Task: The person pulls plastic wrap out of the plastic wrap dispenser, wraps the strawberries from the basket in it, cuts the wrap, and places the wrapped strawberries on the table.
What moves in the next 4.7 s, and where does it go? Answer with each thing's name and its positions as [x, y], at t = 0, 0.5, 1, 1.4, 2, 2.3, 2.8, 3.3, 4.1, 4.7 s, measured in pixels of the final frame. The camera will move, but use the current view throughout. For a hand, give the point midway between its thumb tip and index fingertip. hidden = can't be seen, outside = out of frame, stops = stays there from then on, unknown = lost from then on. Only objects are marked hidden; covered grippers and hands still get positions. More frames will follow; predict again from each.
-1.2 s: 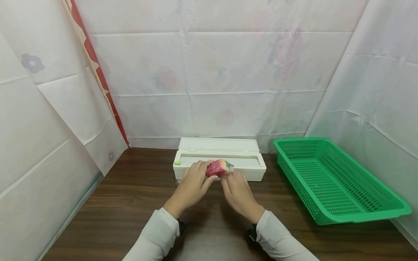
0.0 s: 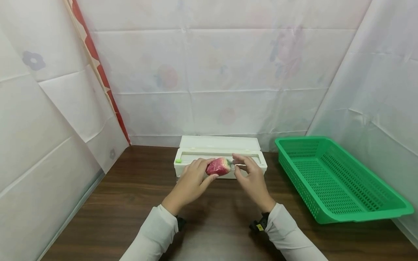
left hand: [211, 169] [213, 169] [214, 168] [216, 170] [215, 172] [210, 164] [205, 164] [208, 161] [206, 162] [206, 168]
right hand: [228, 162] [225, 166] [220, 167] [213, 171] [221, 167] [221, 165] stops

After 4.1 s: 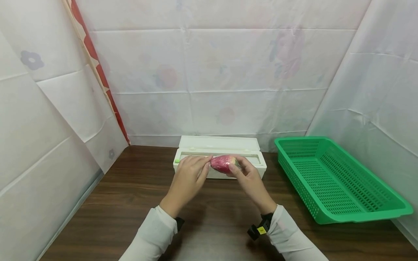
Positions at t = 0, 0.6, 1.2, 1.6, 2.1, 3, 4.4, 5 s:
red strawberry in clear plastic wrap: [223, 164] [221, 165] [223, 165] [220, 166] [220, 168] [219, 175] [219, 178] [218, 174]
left hand: [205, 162] [205, 168] [203, 167] [204, 171] [207, 175] [216, 177] [209, 184] [211, 176]
right hand: [223, 162] [221, 163] [222, 162] [219, 165] [218, 167] [219, 169] [219, 177] [218, 175]

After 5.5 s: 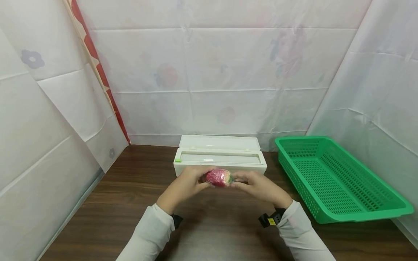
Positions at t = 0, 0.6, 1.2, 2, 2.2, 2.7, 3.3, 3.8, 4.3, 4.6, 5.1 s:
red strawberry in clear plastic wrap: [219, 178] [218, 173] [218, 174] [221, 172] [221, 174] [223, 183] [222, 198] [222, 202] [221, 200] stops
left hand: [211, 179] [209, 174] [211, 174] [213, 171] [214, 172] [213, 186] [211, 202] stops
right hand: [222, 185] [222, 175] [222, 176] [221, 172] [221, 173] [220, 185] [217, 200] [217, 203] [218, 199] stops

